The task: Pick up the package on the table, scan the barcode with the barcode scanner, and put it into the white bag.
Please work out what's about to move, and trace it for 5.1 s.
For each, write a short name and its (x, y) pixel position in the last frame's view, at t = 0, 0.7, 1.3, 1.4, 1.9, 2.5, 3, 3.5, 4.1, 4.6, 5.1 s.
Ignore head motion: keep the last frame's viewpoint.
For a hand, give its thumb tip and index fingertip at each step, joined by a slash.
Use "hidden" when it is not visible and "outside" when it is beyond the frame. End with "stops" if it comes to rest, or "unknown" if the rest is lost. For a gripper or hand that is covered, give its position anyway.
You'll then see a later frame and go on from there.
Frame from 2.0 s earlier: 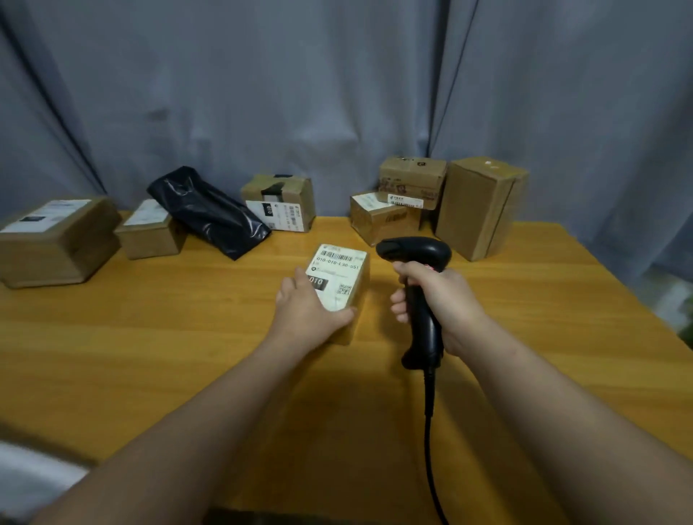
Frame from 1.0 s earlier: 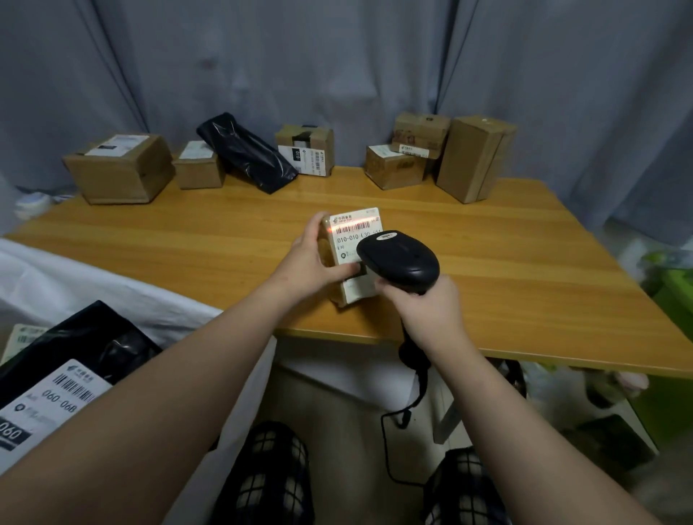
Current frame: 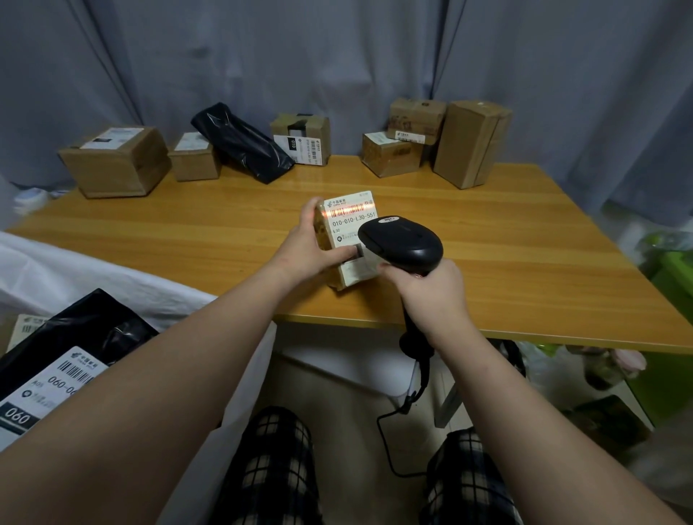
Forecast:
black handheld barcode scanner: (407, 260) (409, 258) (415, 253) (414, 254) (417, 262) (414, 247) (411, 192) (421, 195) (354, 221) (165, 269) (163, 259)
small yellow-taped box with 010 label: (348, 238) (349, 238) (350, 238) (349, 239) (339, 216) (337, 215) (332, 230) (322, 228) (280, 212) outside outside
left hand: (354, 249)/(320, 192) (356, 252)/(321, 194) (360, 251)/(323, 193) (366, 252)/(325, 194) (340, 236)/(314, 172) (340, 234)/(312, 169) (340, 235)/(289, 183) (326, 232)/(278, 186) (283, 217)/(231, 154) (20, 263)/outside (59, 255)/(17, 237)
right hand: (377, 262)/(389, 264) (385, 261)/(393, 279) (389, 257)/(399, 278) (387, 259)/(396, 277) (397, 278)/(396, 286) (395, 265)/(396, 272) (371, 196)/(384, 207) (388, 199)/(396, 205) (318, 225)/(322, 234) (134, 301)/(156, 304) (144, 286)/(158, 293)

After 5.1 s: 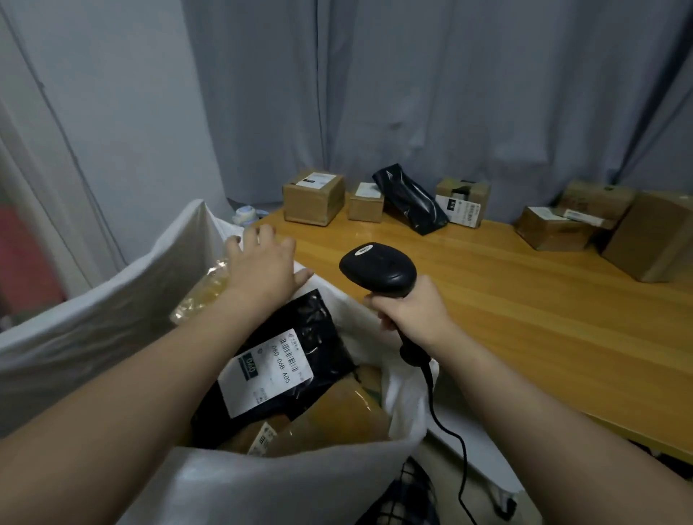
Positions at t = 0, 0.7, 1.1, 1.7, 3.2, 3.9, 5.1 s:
black handheld barcode scanner: (388, 286) (507, 227) (496, 244) (612, 254) (690, 290) (681, 290) (625, 318)
small yellow-taped box with 010 label: (206, 294) hidden hidden hidden hidden hidden (309, 302)
black plastic mailer with 102 label: (410, 199) (416, 191) (406, 203) (508, 248) (569, 319) (573, 318) (501, 278)
left hand: (313, 264)/(288, 245) (427, 224)/(437, 211) (425, 221)/(434, 215) (487, 192)/(492, 190) (576, 254)/(574, 255) (564, 311)/(565, 298) (497, 272)/(488, 256)
right hand: (369, 303)/(377, 311) (488, 214)/(484, 224) (479, 233)/(476, 241) (573, 239)/(573, 248) (631, 286)/(661, 271) (627, 290)/(638, 284) (589, 313)/(591, 324)

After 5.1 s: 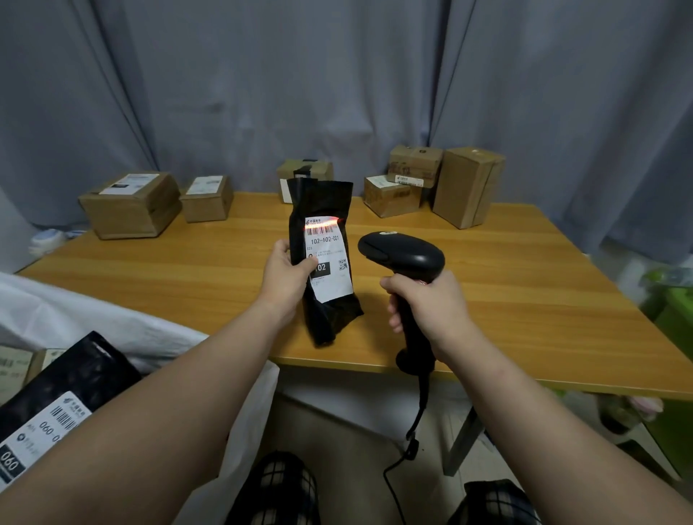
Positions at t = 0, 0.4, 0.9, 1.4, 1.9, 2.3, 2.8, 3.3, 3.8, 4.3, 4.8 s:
black handheld barcode scanner: (409, 279) (403, 291) (346, 289) (139, 327) (110, 303) (243, 176) (227, 173) (269, 184) (314, 195) (308, 217) (290, 191)
black plastic mailer with 102 label: (324, 260) (331, 260) (268, 268) outside outside stops
small oblong cardboard box with white label: (207, 198) (207, 198) (207, 198) (207, 198) (207, 198) (207, 198) (207, 198) (207, 186) (268, 241) (267, 222) (267, 222)
left hand: (315, 256)/(305, 241) (325, 249)/(320, 236) (256, 258)/(259, 245) outside outside (172, 210)/(160, 198) (162, 192)/(144, 187) (225, 192)/(197, 184) (234, 260)/(262, 236) (224, 260)/(219, 241) (212, 261)/(206, 261)
right hand: (382, 282)/(385, 293) (378, 295)/(383, 310) (318, 298)/(321, 307) (93, 353)/(114, 350) (70, 322)/(85, 323) (214, 176)/(222, 180) (204, 171)/(210, 176) (252, 182)/(255, 186) (296, 201)/(299, 205) (296, 230)/(305, 228) (281, 199)/(293, 203)

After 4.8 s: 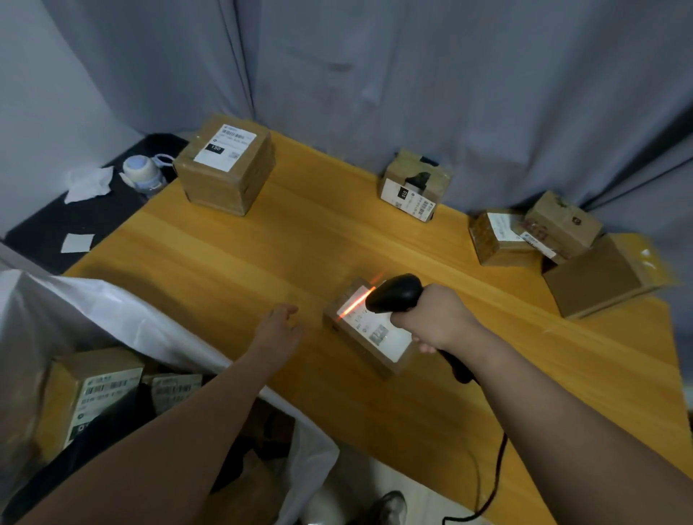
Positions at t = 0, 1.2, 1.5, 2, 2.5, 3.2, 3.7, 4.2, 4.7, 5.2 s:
black handheld barcode scanner: (409, 308) (384, 386) (236, 389) (201, 399) (466, 295) (506, 208) (500, 225) (534, 330) (581, 416) (515, 411)
small oblong cardboard box with white label: (371, 328) (323, 364) (120, 362) outside stops
cardboard box with black tape and 010 label: (414, 186) (414, 186) (414, 186) (414, 186) (414, 186) (424, 184) (407, 203) (425, 300) (441, 347) (379, 343)
left hand: (303, 322)/(294, 305) (324, 383)/(288, 365) (143, 433)/(38, 407) (132, 420)/(84, 363) (377, 281)/(357, 232) (429, 202)/(435, 158) (410, 213)/(413, 170) (445, 301)/(403, 293) (475, 391)/(419, 364) (399, 377)/(374, 353)
right hand: (397, 318)/(408, 325) (358, 391)/(361, 387) (205, 407)/(213, 397) (176, 415)/(191, 425) (441, 290)/(444, 299) (488, 199)/(487, 206) (482, 217)/(480, 225) (512, 316)/(509, 323) (549, 421)/(571, 443) (487, 418)/(494, 431)

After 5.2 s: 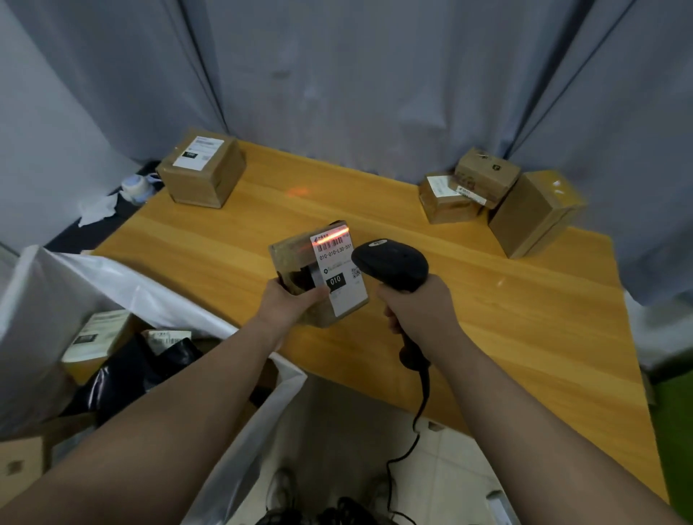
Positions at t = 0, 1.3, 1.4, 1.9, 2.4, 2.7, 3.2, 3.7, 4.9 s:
black handheld barcode scanner: (398, 281) (284, 387) (268, 396) (263, 379) (278, 404) (279, 398) (380, 348) (556, 262) (527, 181)
cardboard box with black tape and 010 label: (319, 274) (194, 353) (174, 374) (164, 358) (134, 437) (170, 445) (170, 445) hidden hidden
small cardboard box with printed logo: (484, 179) (484, 179) (484, 179) (484, 179) (484, 179) (484, 179) (484, 179) (484, 179) (450, 182)
tall cardboard box with 102 label: (535, 213) (535, 213) (535, 213) (535, 213) (535, 213) (535, 213) (535, 213) (535, 213) (491, 219)
left hand: (328, 288)/(313, 278) (186, 403)/(142, 345) (160, 420)/(128, 350) (172, 392)/(124, 327) (155, 442)/(119, 380) (175, 374)/(156, 366) (275, 307)/(259, 299) (432, 242)/(409, 231) (452, 169)/(432, 171)
right hand: (380, 291)/(384, 298) (257, 402)/(279, 399) (249, 417)/(264, 410) (252, 404)/(249, 408) (252, 426)/(256, 405) (264, 423)/(262, 415) (367, 369)/(369, 373) (532, 267)/(534, 269) (509, 203)/(524, 191)

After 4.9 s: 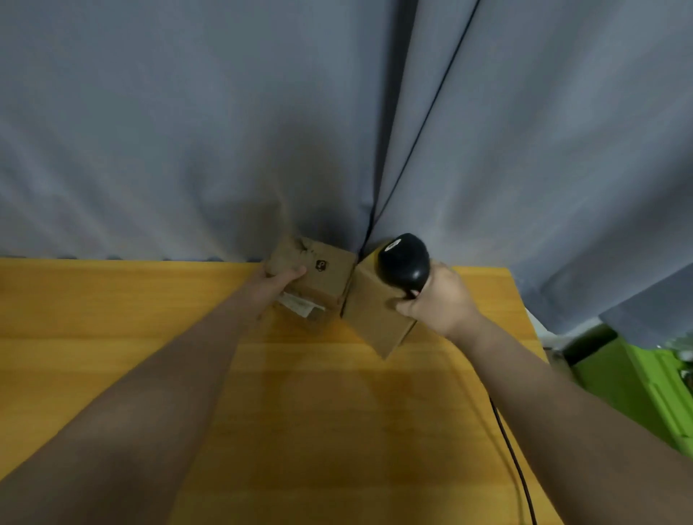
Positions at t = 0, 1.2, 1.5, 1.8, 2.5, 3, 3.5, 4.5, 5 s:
black handheld barcode scanner: (405, 267) (94, 441) (13, 384) (72, 381) (5, 375) (182, 407) (374, 392) (438, 476) outside
small cardboard box with printed logo: (312, 272) outside stops
tall cardboard box with 102 label: (379, 303) (250, 484) (250, 484) (250, 484) (250, 484) (250, 484) (250, 484) (250, 484) hidden
large cardboard box with 150 label: outside outside outside outside outside (139, 414) (109, 416) stops
small brown box with pale label: (303, 308) (303, 308) (303, 308) (303, 308) (303, 308) (303, 308) (275, 294) outside outside
left hand: (305, 266)/(284, 262) outside outside outside outside (119, 408)/(117, 380) (302, 305)/(282, 273) outside/(363, 461) outside
right hand: (391, 305)/(405, 280) (92, 467)/(98, 467) outside (32, 380)/(51, 386) outside (150, 388)/(151, 406) (346, 370)/(346, 377) (388, 481)/(408, 475) outside

